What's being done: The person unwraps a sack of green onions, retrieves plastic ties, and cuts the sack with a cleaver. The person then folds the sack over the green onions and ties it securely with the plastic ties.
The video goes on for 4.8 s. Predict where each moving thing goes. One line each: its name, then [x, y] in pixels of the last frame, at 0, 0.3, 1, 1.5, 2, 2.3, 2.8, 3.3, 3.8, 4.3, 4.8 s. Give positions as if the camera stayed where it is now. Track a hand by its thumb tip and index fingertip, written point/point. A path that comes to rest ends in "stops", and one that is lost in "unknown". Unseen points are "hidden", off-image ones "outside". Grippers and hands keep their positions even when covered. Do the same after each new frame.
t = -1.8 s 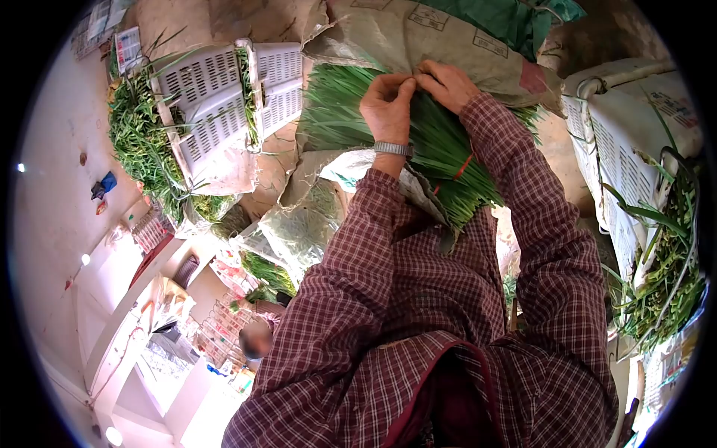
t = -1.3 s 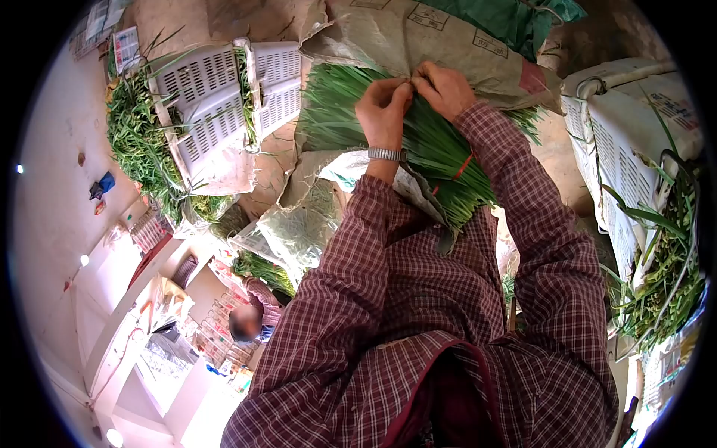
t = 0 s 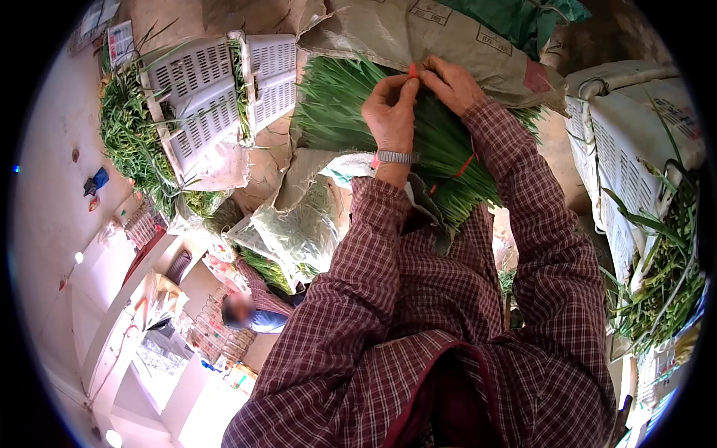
red plastic tie: [412, 73] [414, 75] [413, 89] [410, 92] [410, 97] [411, 97] [416, 98] [414, 74] [411, 73] [417, 71] [411, 106]

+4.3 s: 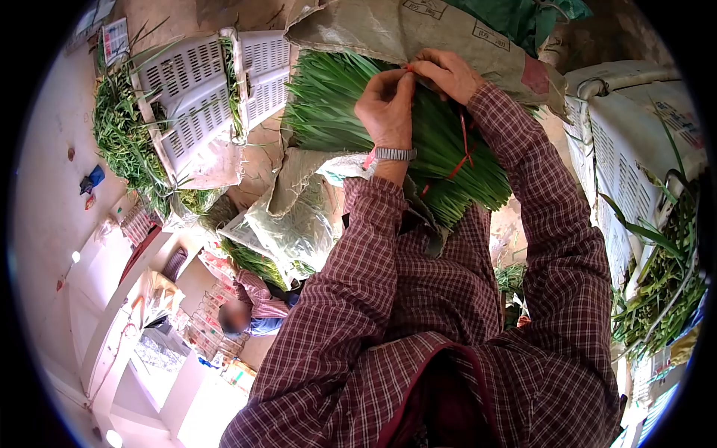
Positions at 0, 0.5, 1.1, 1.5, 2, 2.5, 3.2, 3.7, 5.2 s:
red plastic tie: [409, 69] [402, 106] stops
right hand: [414, 63]/[414, 71] [413, 64]/[415, 69] [415, 68]/[419, 66] [414, 71]/[421, 66] [411, 74]/[418, 66] [414, 72]/[426, 64] [418, 81]/[423, 73] [426, 78]/[426, 71] [416, 69]/[421, 64]

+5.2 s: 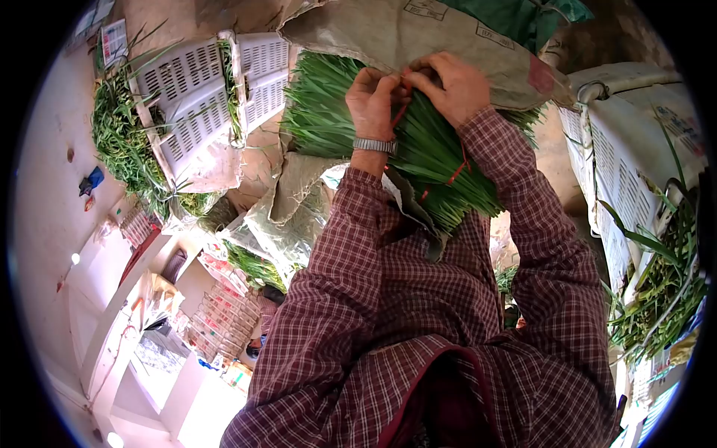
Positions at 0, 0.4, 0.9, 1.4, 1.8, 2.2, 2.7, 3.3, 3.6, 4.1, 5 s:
beige woven sack: [423, 39] [425, 40] [421, 41] [420, 44] [418, 55] [418, 45] [411, 71] [408, 89] [408, 76] [407, 76] [407, 82]
red plastic tie: [400, 113] [389, 125] [391, 118] [382, 128] [380, 131] [384, 120] [384, 147] [388, 160] [385, 145] stops
left hand: [395, 77]/[391, 80] [343, 74]/[348, 68] [390, 150]/[379, 142] [356, 163]/[356, 163] [361, 144]/[360, 146] [354, 128]/[351, 134] [359, 123]/[354, 121] [356, 129]/[351, 122] [364, 119]/[363, 115] [382, 124]/[381, 117] [374, 154]/[376, 152]
right hand: [416, 75]/[420, 70] [412, 75]/[414, 70] [411, 74]/[415, 69] [406, 88]/[409, 82] [397, 117]/[399, 111] [390, 85]/[392, 81] [387, 132]/[392, 128] [387, 180]/[391, 183] [393, 154]/[395, 151] [383, 155]/[386, 146] [398, 153]/[394, 147]

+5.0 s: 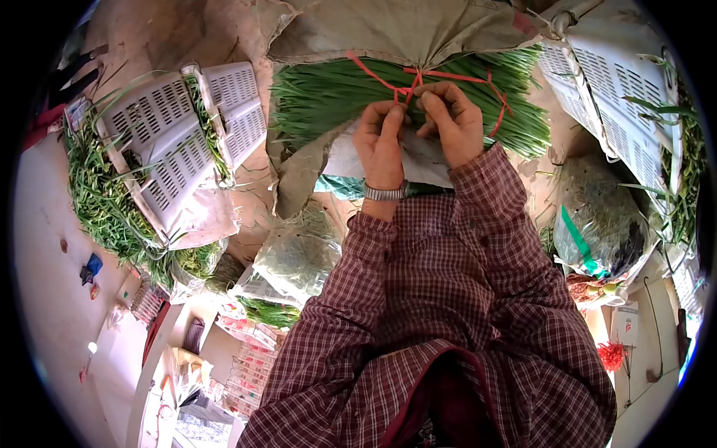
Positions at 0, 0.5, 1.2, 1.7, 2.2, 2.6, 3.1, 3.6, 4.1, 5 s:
red plastic tie: [408, 91] [424, 93] [420, 89] [424, 80] [416, 88] [418, 94] [411, 88] [411, 90] [410, 86] [386, 113]
left hand: [398, 110]/[399, 109] [414, 109]/[417, 105] [417, 98]/[419, 93] [423, 116]/[418, 111] [421, 97]/[424, 92] [410, 99]/[414, 94] [409, 102]/[411, 97] [409, 103]/[406, 103] [408, 99]/[401, 95] [399, 103]/[394, 93]
right hand: [428, 97]/[419, 94] [423, 137]/[421, 134] [422, 131]/[418, 124] [410, 107]/[402, 99] [437, 99]/[428, 87] [441, 97]/[442, 91] [422, 90]/[430, 84] [419, 92]/[416, 79] [419, 91]/[420, 67] [403, 90]/[402, 80]

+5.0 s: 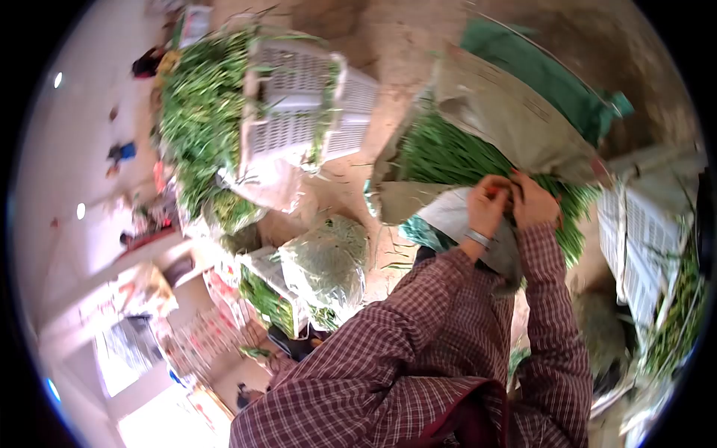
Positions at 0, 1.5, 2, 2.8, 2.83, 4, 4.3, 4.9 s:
red plastic tie: [495, 193] [516, 184] stops
left hand: [506, 191]/[506, 183] [509, 191]/[513, 187] [506, 195]/[517, 188] [513, 198]/[515, 188] [513, 197]/[515, 188] [517, 191]/[517, 186] [515, 188]/[515, 185] [521, 192]/[520, 183]
right hand: [514, 184]/[515, 177] [518, 204]/[522, 194] [520, 203]/[525, 193] [522, 197]/[526, 194] [522, 197]/[526, 194] [522, 193]/[526, 185] [527, 193]/[530, 186] [530, 191]/[529, 186]

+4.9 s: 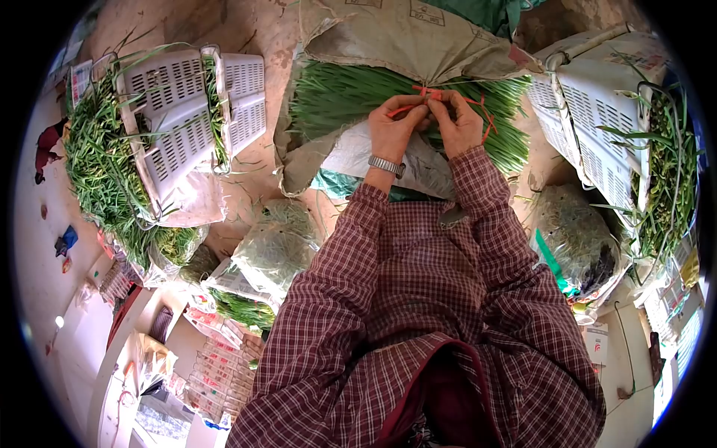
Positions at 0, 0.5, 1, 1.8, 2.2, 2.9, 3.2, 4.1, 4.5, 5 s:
red plastic tie: [422, 99] [424, 98] [425, 98] [421, 103] [416, 114] [426, 98] [425, 97] [418, 114] [415, 121] [421, 103]
left hand: [424, 107]/[421, 98] [421, 106]/[421, 100] [413, 104]/[420, 97] [409, 96]/[405, 92] [431, 88]/[423, 80] [426, 108]/[424, 100] [427, 103]/[422, 98] [425, 103]/[425, 94] [434, 108]/[428, 98] [429, 104]/[427, 97]

